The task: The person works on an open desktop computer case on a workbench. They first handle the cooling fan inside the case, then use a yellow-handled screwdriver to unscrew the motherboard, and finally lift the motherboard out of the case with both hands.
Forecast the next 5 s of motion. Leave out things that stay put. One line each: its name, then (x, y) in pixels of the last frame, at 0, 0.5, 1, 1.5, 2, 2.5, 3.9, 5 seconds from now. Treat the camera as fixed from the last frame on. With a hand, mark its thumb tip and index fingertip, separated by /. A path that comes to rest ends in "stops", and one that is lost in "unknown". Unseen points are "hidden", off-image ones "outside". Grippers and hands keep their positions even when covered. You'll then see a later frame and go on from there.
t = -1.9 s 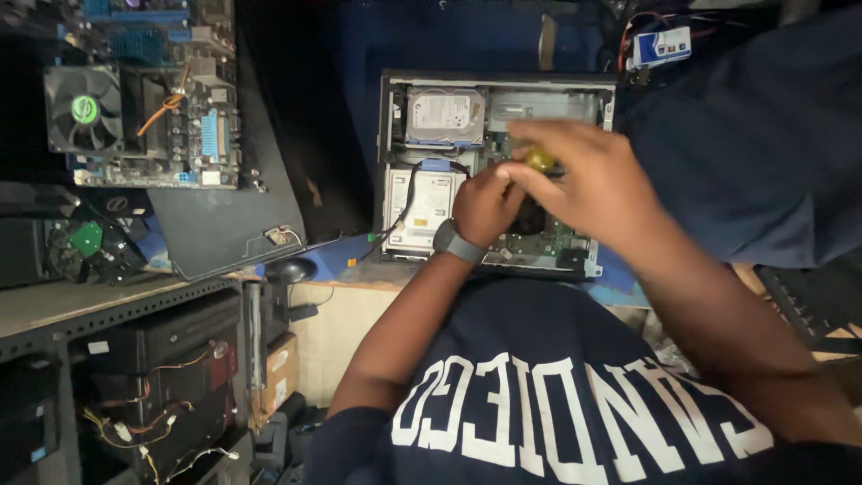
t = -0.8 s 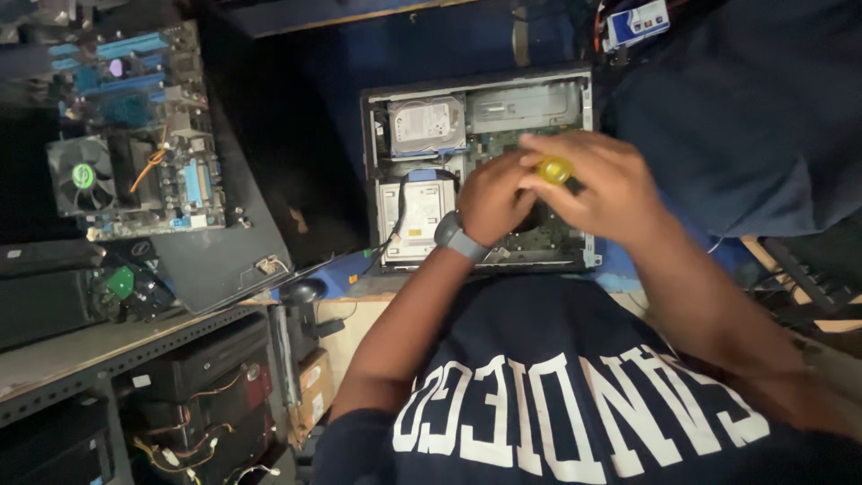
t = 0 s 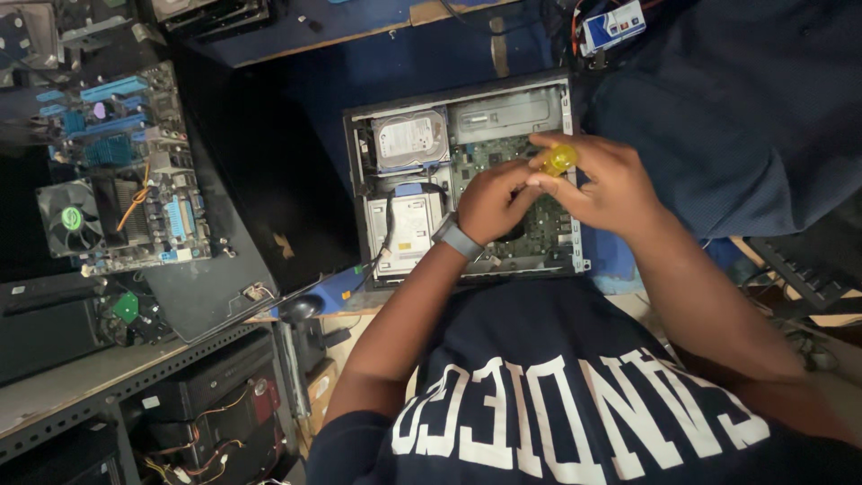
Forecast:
yellow-handled screwdriver: (559, 160) (567, 169) (539, 165) hidden hidden hidden (538, 183) (418, 234)
left hand: (543, 189)/(541, 177) (539, 192)/(540, 172) (532, 183)/(539, 163) (542, 189)/(546, 177) (544, 186)/(547, 172) (547, 186)/(543, 174) (525, 195)/(533, 179) (459, 231)/(451, 219)
right hand: (534, 181)/(536, 138) (535, 181)/(550, 159) (530, 142)/(539, 151) (530, 140)/(552, 174) (539, 136)/(559, 173) (542, 131)/(554, 172) (576, 148)/(577, 123) (518, 209)/(512, 157)

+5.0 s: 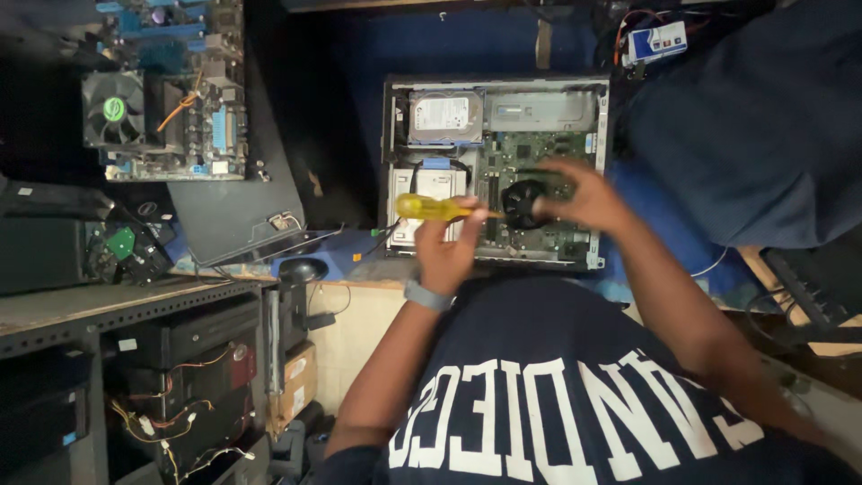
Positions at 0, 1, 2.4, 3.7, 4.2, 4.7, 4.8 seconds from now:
yellow-handled screwdriver: (442, 209) (589, 155) (587, 165) (591, 159) (585, 167) (587, 177) (592, 174)
left hand: (483, 212)/(477, 199) (574, 181)/(573, 164) (565, 187)/(566, 173) (567, 183)/(571, 165) (561, 187)/(568, 168) (564, 192)/(572, 169) (564, 194)/(578, 170)
right hand: (537, 207)/(538, 157) (585, 168)/(592, 130) (573, 176)/(590, 128) (580, 167)/(606, 133) (570, 180)/(596, 129) stops

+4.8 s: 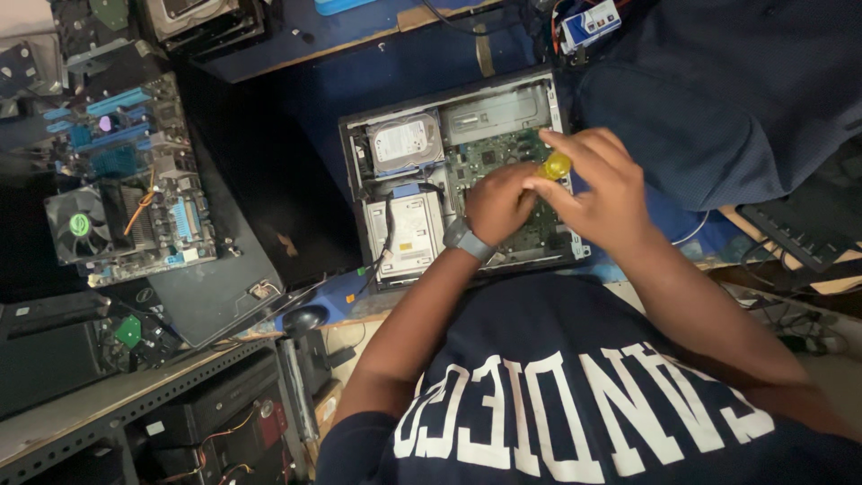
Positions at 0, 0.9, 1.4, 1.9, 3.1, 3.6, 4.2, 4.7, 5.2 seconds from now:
yellow-handled screwdriver: (554, 167) (539, 167) (418, 244) (375, 291) (498, 171) (517, 157) (527, 154) (516, 176) (527, 180)
left hand: (535, 189)/(542, 164) (531, 190)/(531, 174) (467, 217)/(461, 210) (419, 257)/(413, 255) (520, 183)/(515, 174) (527, 180)/(518, 169) (523, 182)/(517, 172) (520, 195)/(525, 179) (519, 189)/(522, 173)
right hand: (528, 183)/(544, 126) (548, 185)/(544, 131) (526, 237)/(505, 181) (525, 233)/(503, 182) (556, 199)/(552, 170) (536, 150)/(528, 124) (518, 169)/(520, 128) (520, 198)/(511, 143) (515, 195)/(524, 152)

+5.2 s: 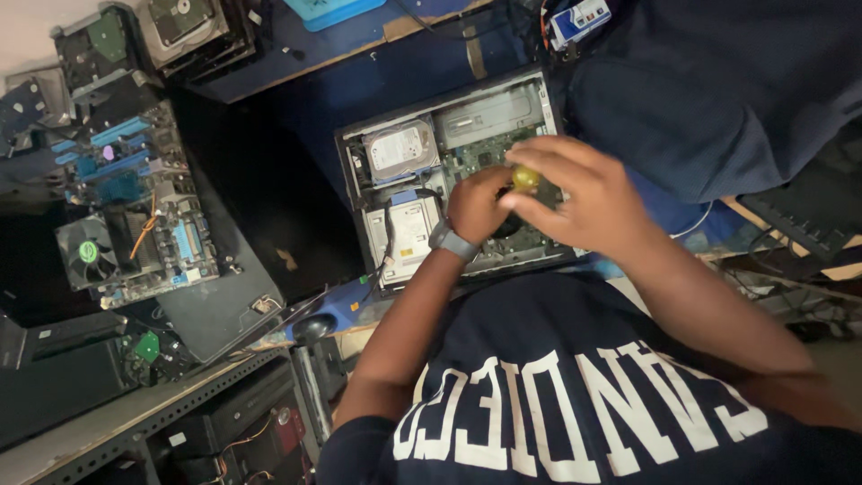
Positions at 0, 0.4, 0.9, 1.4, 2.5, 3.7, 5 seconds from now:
yellow-handled screwdriver: (524, 179) (526, 174) (533, 183) (382, 264) (387, 258) (398, 255) (468, 267)
round black CPU cooling fan: (502, 220) (502, 220) (502, 220) (498, 214) (742, 46) (719, 77) (719, 77)
left hand: (518, 188)/(521, 171) (522, 190)/(524, 171) (533, 190)/(518, 180) (444, 233)/(426, 234) (448, 253)/(435, 258) (455, 253)/(445, 256) (487, 247)/(485, 233)
right hand: (510, 197)/(516, 153) (521, 195)/(523, 132) (564, 178)/(543, 136) (516, 238)/(492, 183) (719, 92)/(798, 13) (766, 243)/(759, 214) (560, 235)/(557, 228)

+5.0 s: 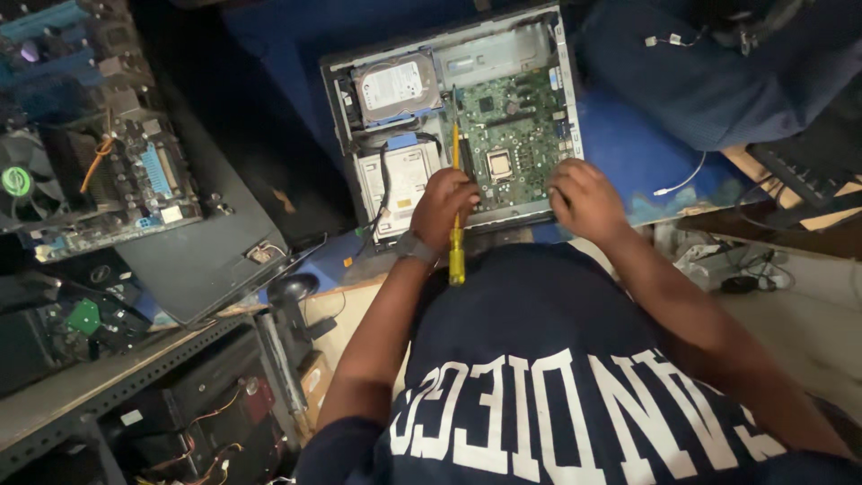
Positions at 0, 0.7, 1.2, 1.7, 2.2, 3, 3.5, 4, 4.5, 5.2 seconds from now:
yellow-handled screwdriver: (457, 222) (458, 227) (471, 231) (473, 232) (472, 233) (463, 223) (448, 225) (449, 227) (470, 239) (658, 210)
left hand: (477, 201)/(477, 186) (469, 218)/(467, 203) (477, 228)/(480, 213) (476, 226)/(481, 207) (474, 224)/(480, 205) (469, 206)/(472, 191) (461, 186)/(458, 173) (475, 190)/(476, 184) (486, 213)/(481, 201) (597, 215)/(603, 196)
right hand: (552, 190)/(550, 181) (543, 193)/(544, 172) (550, 191)/(550, 176) (552, 189)/(551, 175) (550, 183)/(550, 174) (550, 174)/(549, 165) (555, 158)/(556, 138) (606, 28)/(618, 2) (526, 182)/(512, 152) (624, 223)/(638, 175)

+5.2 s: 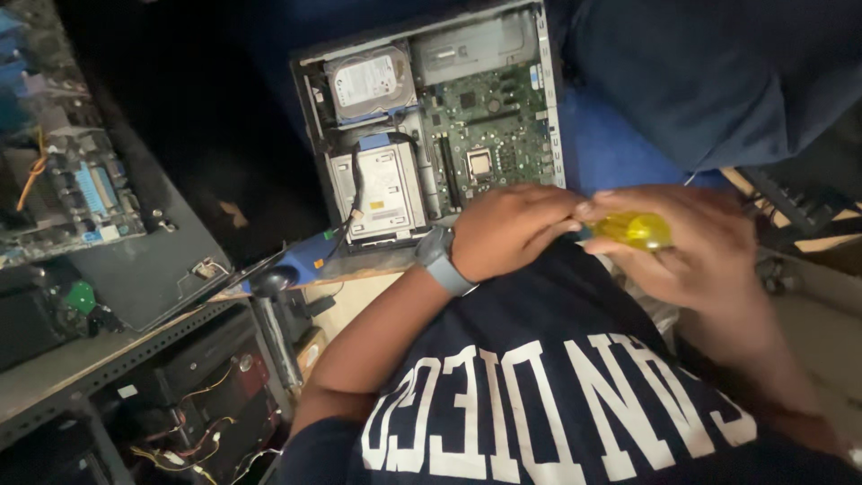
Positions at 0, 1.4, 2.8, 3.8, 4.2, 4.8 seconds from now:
yellow-handled screwdriver: (628, 230) (598, 214) (577, 201) (570, 190) (566, 179) (573, 182)
left hand: (569, 228)/(577, 207) (563, 211)/(570, 197) (566, 205)/(562, 191) (565, 197)/(566, 183) (550, 188)/(545, 173) (555, 192)/(560, 174)
right hand: (589, 243)/(604, 195) (576, 229)/(580, 192) (604, 184)/(591, 196) (571, 166)/(577, 188) (540, 197)/(567, 184) (554, 197)/(564, 186)

